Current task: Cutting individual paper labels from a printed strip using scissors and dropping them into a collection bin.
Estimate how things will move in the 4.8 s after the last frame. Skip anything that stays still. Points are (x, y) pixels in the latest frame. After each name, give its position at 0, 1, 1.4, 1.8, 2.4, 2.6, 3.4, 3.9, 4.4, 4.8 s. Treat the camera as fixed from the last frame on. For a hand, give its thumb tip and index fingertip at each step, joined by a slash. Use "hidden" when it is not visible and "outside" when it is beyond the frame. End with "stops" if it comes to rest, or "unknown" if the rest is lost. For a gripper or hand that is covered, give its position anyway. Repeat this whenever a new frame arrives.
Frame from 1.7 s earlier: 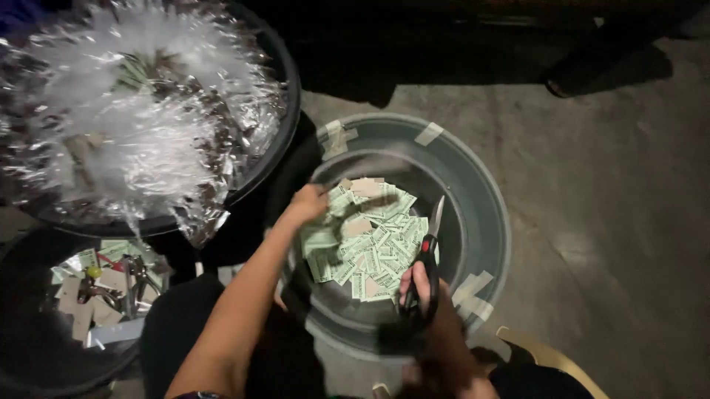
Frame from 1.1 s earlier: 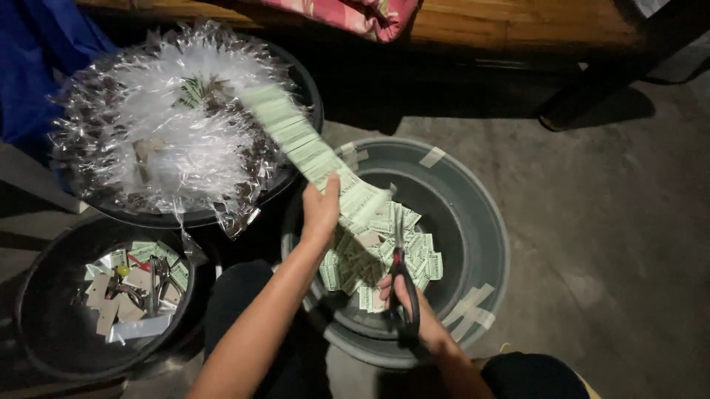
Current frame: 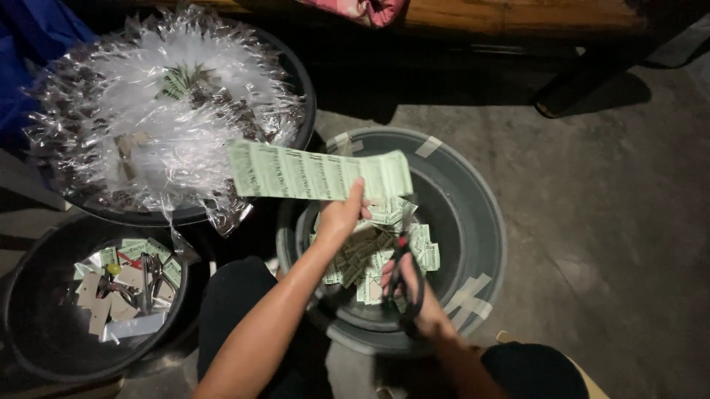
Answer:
black scissors with red pivot: (403, 253) (398, 252) (404, 248) (417, 247) (387, 253) (389, 253) (401, 247) (416, 244) (389, 253) (397, 250)
green printed label strip: (319, 175) (347, 180) (359, 189) (370, 198) (337, 186) (343, 187) (365, 195) (361, 182) (350, 174) (364, 181)
left hand: (358, 181)/(370, 218) (373, 187)/(369, 229) (380, 199)/(378, 221) (386, 221)/(383, 238) (379, 193)/(387, 227) (382, 195)/(389, 229) (397, 210)/(386, 252) (371, 183)/(353, 206) (351, 173)/(336, 165) (362, 178)/(342, 195)
right hand: (406, 256)/(381, 270) (402, 254)/(382, 272) (409, 251)/(385, 269) (416, 239)/(393, 262) (393, 257)/(370, 273) (398, 256)/(371, 274) (409, 247)/(382, 268) (419, 241)/(397, 263) (397, 257)/(367, 269) (398, 253)/(382, 276)

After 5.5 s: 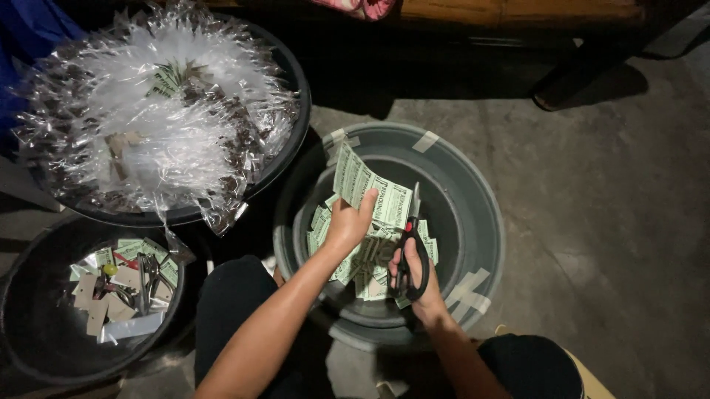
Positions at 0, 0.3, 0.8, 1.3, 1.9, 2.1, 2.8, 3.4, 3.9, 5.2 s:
black scissors with red pivot: (410, 239) (388, 251) (386, 251) (393, 248) (412, 239) (396, 249) (396, 247) (410, 240) (385, 251) (408, 241)
green printed label strip: (369, 191) (340, 174) (360, 182) (377, 196) (371, 182) (356, 166) (379, 183) (387, 197) (370, 180) (401, 204)
left hand: (382, 181)/(355, 186) (351, 171)/(360, 218) (368, 183)/(370, 232) (382, 200)/(365, 191) (348, 166)/(349, 179) (338, 163)/(344, 161) (360, 178)/(365, 184) (379, 193)/(376, 197) (363, 180)/(366, 182) (382, 193)/(382, 201)
right hand: (410, 238)/(392, 262) (397, 257)/(365, 272) (389, 254)/(373, 278) (401, 249)/(376, 267) (410, 239)/(392, 261) (403, 254)/(373, 267) (395, 251)/(379, 272) (409, 238)/(389, 261) (392, 256)/(364, 272) (411, 239)/(389, 260)

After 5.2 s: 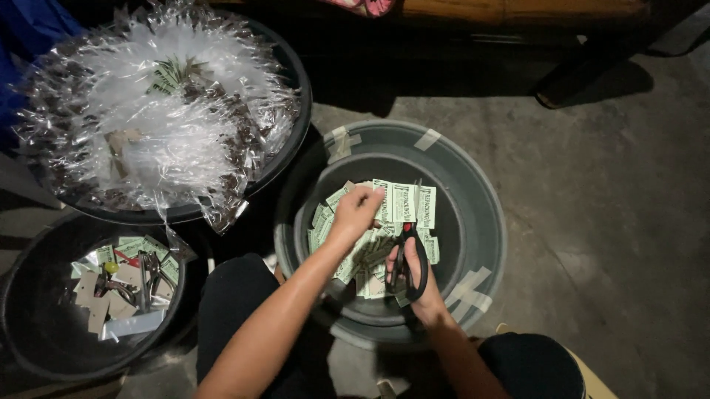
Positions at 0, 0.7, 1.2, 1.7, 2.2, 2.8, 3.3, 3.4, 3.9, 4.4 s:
black scissors with red pivot: (408, 239) (397, 247) (386, 249) (385, 250) (389, 248) (420, 245) (453, 277) (453, 285) (444, 270) (470, 241)
green printed label strip: (402, 203) (373, 181) (386, 190) (383, 189) (390, 196) (387, 211) hidden hidden hidden hidden
green printed label strip: hidden hidden hidden hidden hidden hidden hidden hidden (352, 230) (397, 174)
left hand: (383, 191)/(382, 199) (354, 175)/(356, 180) (369, 181)/(368, 197) (366, 180)/(368, 195) (373, 189)/(375, 206) (383, 204)/(378, 213) (343, 215)/(332, 216) (346, 215)/(324, 217) (378, 240)/(378, 238) (367, 162)/(351, 168)
right hand: (412, 238)/(389, 258) (402, 249)/(374, 264) (391, 255)/(366, 269) (390, 255)/(366, 271) (392, 253)/(372, 270) (419, 245)/(400, 267) (456, 307)/(439, 329) (458, 298)/(428, 320) (447, 287)/(421, 315) (445, 237)/(453, 245)

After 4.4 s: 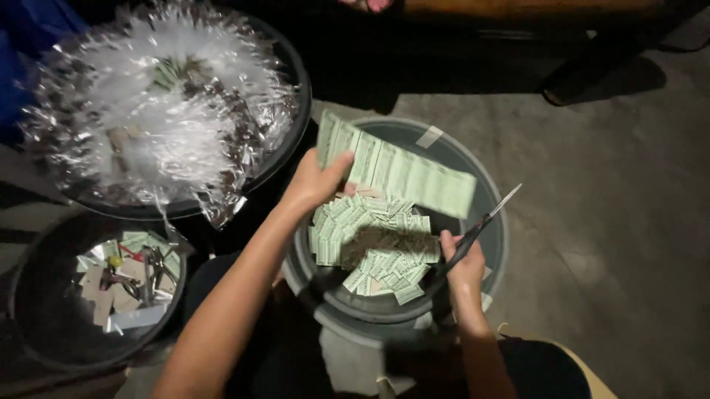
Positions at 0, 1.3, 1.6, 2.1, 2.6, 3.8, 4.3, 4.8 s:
black scissors with red pivot: (468, 239) (390, 249) (399, 243) (400, 242) (410, 238) (395, 243) (413, 234) (388, 246)
green printed label strip: (394, 172) (309, 165) (329, 170) (335, 173) (354, 184) (342, 183) (352, 178) (325, 162)
left hand: (363, 160)/(348, 166) (347, 173)/(348, 210) (364, 186)/(361, 220) (365, 193)/(360, 223) (375, 207)/(367, 234) (382, 205)/(379, 231) (378, 185)/(367, 198) (337, 166)/(341, 201)
right hand: (443, 236)/(452, 244) (393, 255)/(375, 267) (402, 247)/(379, 260) (401, 242)/(381, 263) (410, 235)/(389, 256) (396, 242)/(379, 264) (415, 231)/(392, 252) (397, 251)/(366, 263)

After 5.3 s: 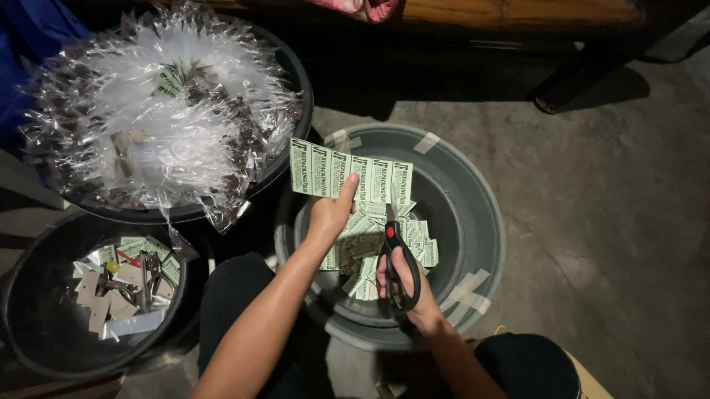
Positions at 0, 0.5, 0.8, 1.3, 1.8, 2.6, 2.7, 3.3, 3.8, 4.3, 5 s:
black scissors with red pivot: (394, 245) (399, 243) (406, 239) (380, 252) (382, 252) (407, 241) (410, 239) (389, 247) (396, 247) (407, 239) (382, 253)
green printed label strip: (351, 176) (365, 188) (357, 185) (341, 177) (354, 185) (376, 194) (374, 190) (367, 181) (379, 193) (374, 197) (368, 189)
left hand: (358, 176)/(358, 216) (369, 187)/(360, 231) (370, 189)/(364, 229) (354, 178)/(357, 218) (366, 186)/(369, 229) (378, 188)/(371, 200) (360, 176)/(355, 188) (344, 174)/(344, 193) (355, 182)/(358, 190) (362, 186)/(362, 193) (358, 183)/(360, 198)
right hand: (397, 246)/(378, 269) (404, 241)/(381, 262) (405, 239)/(387, 262) (388, 258)/(361, 274) (384, 255)/(367, 279) (412, 238)/(385, 260) (414, 238)/(390, 259) (397, 252)/(368, 268) (399, 249)/(377, 267) (404, 238)/(385, 261) (391, 255)/(362, 275)

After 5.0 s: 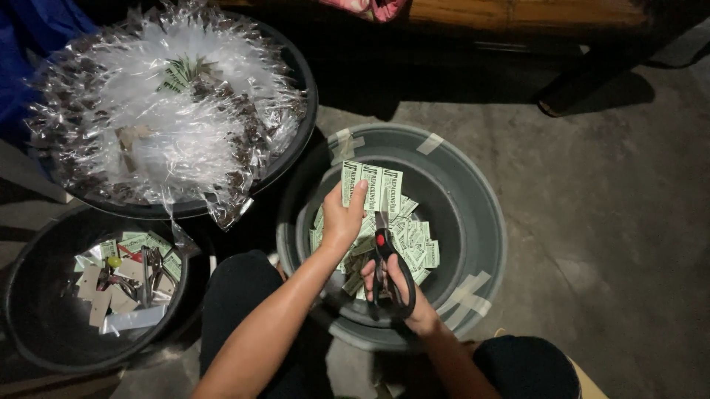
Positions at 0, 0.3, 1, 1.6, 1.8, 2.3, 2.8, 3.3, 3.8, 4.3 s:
black scissors with red pivot: (384, 252) (383, 253) (397, 244) (380, 255) (383, 251) (393, 248) (422, 241) (468, 275) (472, 282) (484, 249)
green printed label strip: (372, 187) (371, 189) (390, 206) (374, 181) (383, 190) (393, 201) (401, 214) hidden hidden hidden
green printed label strip: hidden hidden hidden hidden hidden hidden hidden hidden (350, 236) (394, 181)
left hand: (362, 182)/(363, 197) (363, 183)/(365, 193) (385, 199)/(382, 212) (359, 181)/(360, 191) (370, 187)/(366, 202) (380, 198)/(373, 215) (396, 215)/(394, 220) (353, 226)/(342, 223) (375, 243)/(374, 249) (366, 178)/(364, 163)
right hand: (394, 255)/(363, 273) (387, 255)/(367, 278) (403, 242)/(380, 263) (387, 260)/(360, 274) (390, 255)/(364, 271) (394, 250)/(377, 271) (422, 244)/(401, 263) (473, 302)/(439, 313) (469, 296)/(444, 313) (461, 243)/(463, 252)

